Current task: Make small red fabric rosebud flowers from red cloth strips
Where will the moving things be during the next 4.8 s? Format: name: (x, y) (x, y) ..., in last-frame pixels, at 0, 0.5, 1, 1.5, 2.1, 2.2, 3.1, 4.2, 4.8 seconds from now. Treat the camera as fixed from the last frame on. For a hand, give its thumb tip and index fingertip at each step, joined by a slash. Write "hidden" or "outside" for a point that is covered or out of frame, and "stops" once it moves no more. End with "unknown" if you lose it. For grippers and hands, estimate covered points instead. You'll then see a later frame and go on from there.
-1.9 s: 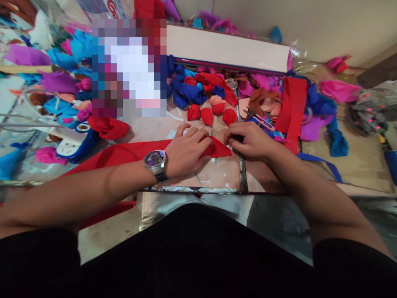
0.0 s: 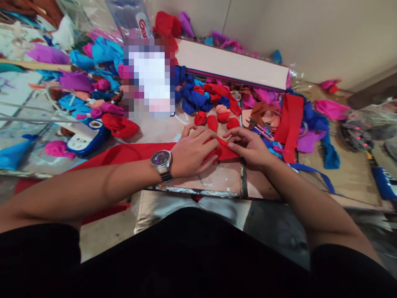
long red cloth strip: (140, 152) (144, 152) (193, 137) (172, 143) (161, 118) (161, 122) (157, 134) (150, 136) (153, 137)
left hand: (215, 154)/(217, 149) (220, 155)/(223, 127) (189, 148)/(189, 127) (145, 149)/(150, 143) (121, 98)/(125, 99) (119, 91)/(116, 93) (223, 158)/(228, 145) (210, 138)/(206, 137) (213, 140)/(208, 145)
right hand: (227, 146)/(223, 139) (232, 137)/(231, 135) (244, 122)/(245, 119) (248, 119)/(249, 115) (255, 118)/(255, 114) (257, 118)/(257, 114) (226, 154)/(223, 148) (215, 144)/(216, 130) (215, 148)/(214, 141)

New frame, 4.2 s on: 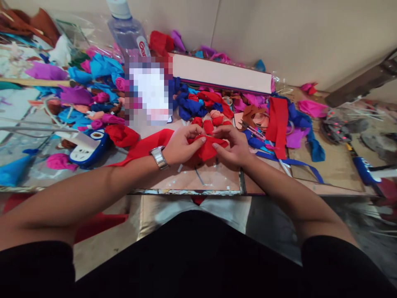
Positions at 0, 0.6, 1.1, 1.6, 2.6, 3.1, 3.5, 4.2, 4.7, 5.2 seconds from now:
left hand: (207, 141)/(204, 140) (210, 143)/(206, 148) (211, 144)/(207, 146) (210, 144)/(208, 146) stops
right hand: (213, 146)/(213, 134) (213, 150)/(212, 144) (214, 148)/(212, 145) (214, 146)/(211, 144) (213, 147)/(210, 145) (213, 146)/(211, 144) (213, 146)/(213, 147) stops

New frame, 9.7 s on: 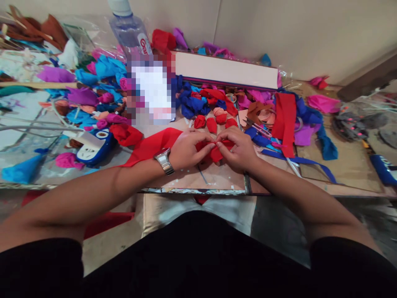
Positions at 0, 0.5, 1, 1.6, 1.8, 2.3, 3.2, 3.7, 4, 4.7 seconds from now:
left hand: (214, 145)/(214, 145) (214, 144)/(214, 145) (214, 145)/(216, 146) (217, 143)/(212, 147) (217, 143)/(212, 147) (216, 143)/(214, 146) (216, 143)/(215, 145) (217, 144)/(215, 145) (216, 143)/(214, 144) (203, 142)/(204, 138)
right hand: (217, 143)/(218, 145) (219, 140)/(220, 143) (217, 143)/(216, 143) (216, 147)/(214, 145) (216, 146)/(215, 144) (217, 143)/(216, 143) (217, 142)/(218, 144) (216, 144)/(217, 145) (216, 144)/(217, 144) (226, 131)/(228, 134)

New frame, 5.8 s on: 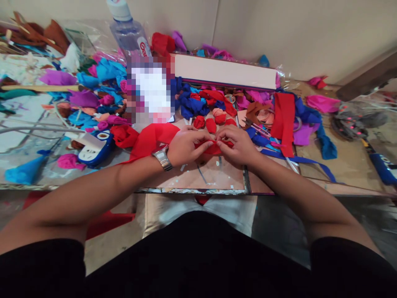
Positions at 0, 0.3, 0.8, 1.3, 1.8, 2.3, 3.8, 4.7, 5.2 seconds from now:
long red cloth strip: (154, 138) (154, 138) (154, 137) (155, 138) (154, 137) (154, 137) (160, 136) (167, 133) (170, 130)
left hand: (212, 143)/(213, 143) (212, 143)/(212, 144) (208, 144)/(210, 142) (208, 144)/(210, 144) (211, 140)/(210, 143) (212, 141)/(210, 144) (213, 145)/(213, 147) (216, 156)/(212, 156) (224, 151)/(213, 163)
right hand: (217, 142)/(218, 145) (215, 143)/(216, 144) (216, 142)/(214, 141) (216, 142)/(213, 140) (215, 143)/(213, 141) (213, 144)/(213, 144) (217, 133)/(222, 133) (223, 128)/(226, 128) (221, 133)/(223, 132)

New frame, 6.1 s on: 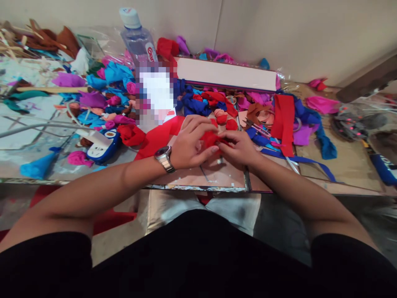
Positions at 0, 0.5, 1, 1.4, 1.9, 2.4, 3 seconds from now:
left hand: (219, 148)/(217, 135) (213, 139)/(208, 139) (213, 137)/(208, 136) (216, 141)/(211, 139) (215, 141)/(212, 141) (216, 143)/(212, 143) (215, 140)/(211, 141)
right hand: (215, 145)/(214, 143) (216, 145)/(212, 137) (218, 138)/(216, 135) (217, 139)/(215, 139) (218, 137)/(216, 137) stops

